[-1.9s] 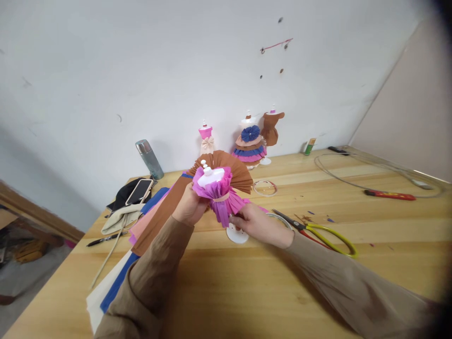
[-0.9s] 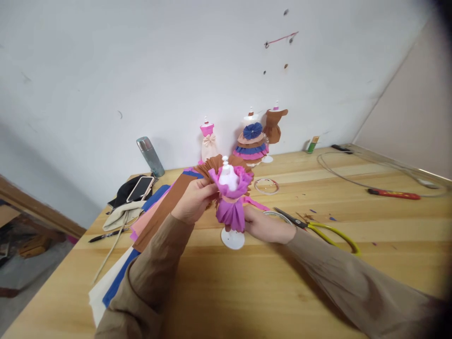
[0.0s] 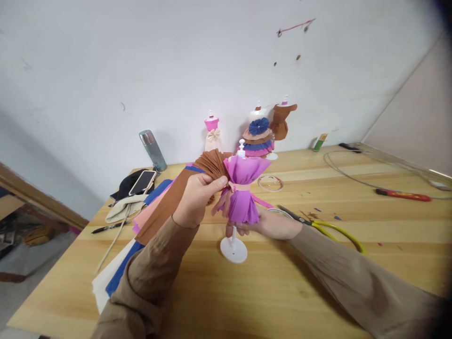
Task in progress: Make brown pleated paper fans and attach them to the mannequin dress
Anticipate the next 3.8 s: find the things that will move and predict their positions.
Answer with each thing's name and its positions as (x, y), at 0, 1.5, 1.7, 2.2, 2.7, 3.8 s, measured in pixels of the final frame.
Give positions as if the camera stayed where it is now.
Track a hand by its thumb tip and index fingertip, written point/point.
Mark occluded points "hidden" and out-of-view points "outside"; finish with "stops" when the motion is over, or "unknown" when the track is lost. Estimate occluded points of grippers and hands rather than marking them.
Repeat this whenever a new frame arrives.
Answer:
mannequin in magenta paper dress: (239, 189) (236, 193) (236, 193) (233, 193) (216, 189) (228, 196)
brown pleated paper fan: (213, 166) (216, 171) (216, 171) (211, 167) (215, 154) (237, 165)
left hand: (230, 177)/(223, 196) (224, 181)/(222, 187) (225, 185)/(221, 188) (218, 177)/(218, 178) (209, 163)/(210, 167) (225, 171)/(217, 174)
right hand: (231, 227)/(232, 235) (231, 230)/(231, 242) (231, 232)/(232, 243) (231, 226)/(226, 232) (234, 206)/(234, 212) (259, 187)/(254, 190)

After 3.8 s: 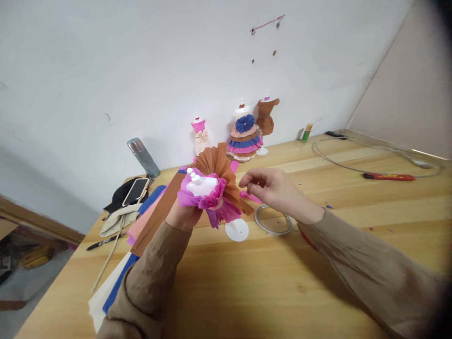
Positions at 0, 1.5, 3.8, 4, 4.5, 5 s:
mannequin in magenta paper dress: (212, 201) (233, 189) (201, 187) stops
brown pleated paper fan: (219, 168) (250, 159) (223, 256) (229, 240) (229, 240) (230, 246)
left hand: (206, 176)/(203, 179) (244, 196)/(234, 186) (191, 206)/(183, 196) (208, 237)/(208, 235) (229, 261)/(226, 256) (223, 253)/(219, 254)
right hand: (247, 186)/(242, 190) (243, 177)/(241, 176) (231, 258)/(235, 260) (235, 245)/(242, 249) (234, 252)/(238, 257) (233, 260)/(243, 265)

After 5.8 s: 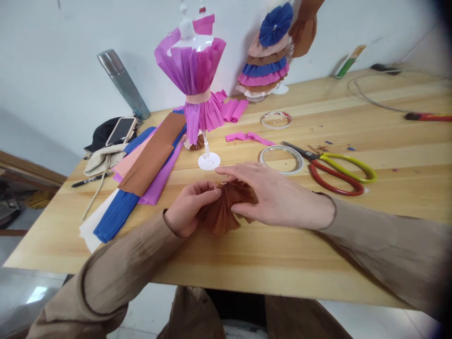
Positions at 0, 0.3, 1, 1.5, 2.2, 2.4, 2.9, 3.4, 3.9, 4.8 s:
brown pleated paper fan: (226, 203) (224, 198) (226, 199) (229, 194) (235, 207) (236, 209) (235, 210) (236, 216) (236, 206) (230, 199)
left hand: (228, 191)/(219, 194) (230, 187)/(224, 191) (218, 192)/(227, 183) (211, 196)/(225, 187) (218, 193)/(225, 193) (220, 194)/(228, 191) (218, 194)/(231, 191) (221, 198)/(238, 194) (221, 195)/(227, 198) (226, 202)/(231, 207)
right hand: (234, 204)/(215, 173) (243, 188)/(220, 178) (236, 190)/(218, 185) (235, 195)/(222, 193) (231, 183)/(232, 189) (229, 189)/(231, 195) (230, 190)/(235, 198) (230, 198)/(235, 201) (228, 205)/(232, 193) (235, 196)/(234, 204)

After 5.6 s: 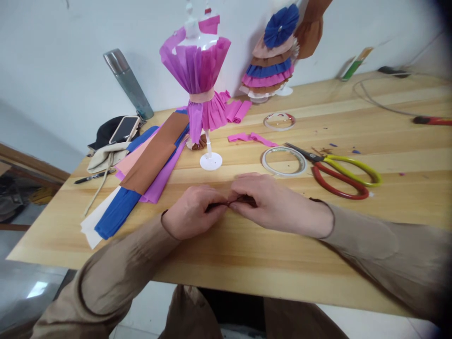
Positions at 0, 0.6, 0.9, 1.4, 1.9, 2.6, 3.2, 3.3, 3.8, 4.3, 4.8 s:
brown pleated paper fan: (230, 201) (224, 200) (222, 202) (224, 201) (223, 188) (234, 168) (235, 168) (236, 169) (237, 171) (238, 171) (242, 176)
left hand: (224, 207)/(231, 215) (229, 201)/(227, 211) (230, 200)/(229, 209) (231, 200)/(228, 209) (224, 192)/(225, 200) (238, 171)/(237, 178) (239, 172)/(238, 179) (240, 173)/(238, 180) (245, 174)/(240, 183) (246, 175)/(241, 182) (240, 173)/(241, 180)
right hand: (234, 202)/(235, 209) (240, 189)/(234, 195) (235, 195)/(232, 205) (240, 195)/(232, 201) (238, 188)/(238, 199) (244, 169)/(244, 176) (242, 172)/(244, 176) (240, 173)/(245, 175) (241, 174)/(246, 175) (239, 176)/(247, 178) (245, 174)/(254, 178)

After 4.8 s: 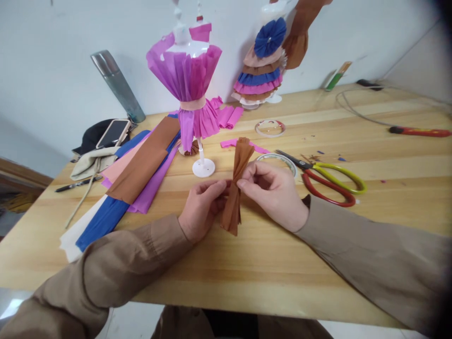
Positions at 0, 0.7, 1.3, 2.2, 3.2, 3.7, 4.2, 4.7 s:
brown pleated paper fan: (235, 186) (224, 194) stops
left hand: (232, 183)/(233, 190) (231, 185)/(222, 192) (231, 186)/(223, 193) (234, 183)/(222, 190) (235, 185)/(223, 191) (235, 187)/(225, 193) (234, 183)/(223, 191) (236, 186)/(226, 193)
right hand: (237, 184)/(247, 188) (238, 192)/(237, 198) (235, 192)/(236, 200) (239, 191)/(240, 199) (236, 193)/(238, 199) (237, 195)/(239, 201) (233, 193)/(235, 201) (235, 191)/(233, 199)

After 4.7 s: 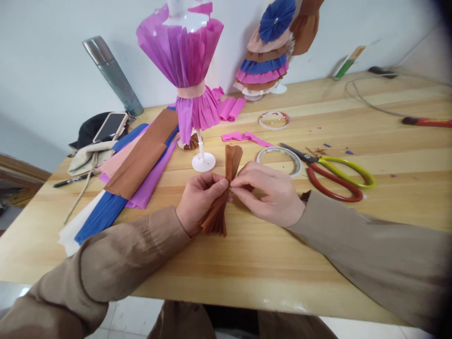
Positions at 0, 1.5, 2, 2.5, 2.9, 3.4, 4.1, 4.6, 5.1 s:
left hand: (237, 180)/(226, 188) (239, 187)/(230, 184) (235, 188)/(235, 188) (225, 192)/(233, 192) (226, 184)/(230, 175) (235, 191)/(237, 190) (227, 190)/(233, 185) (221, 185)/(226, 180) (215, 182)/(214, 189)
right hand: (235, 185)/(233, 194) (234, 193)/(224, 191) (239, 182)/(225, 176) (237, 186)/(217, 175) (238, 183)/(221, 172) (240, 182)/(223, 170) (238, 184)/(225, 182) (236, 185)/(230, 187) (234, 198)/(223, 182)

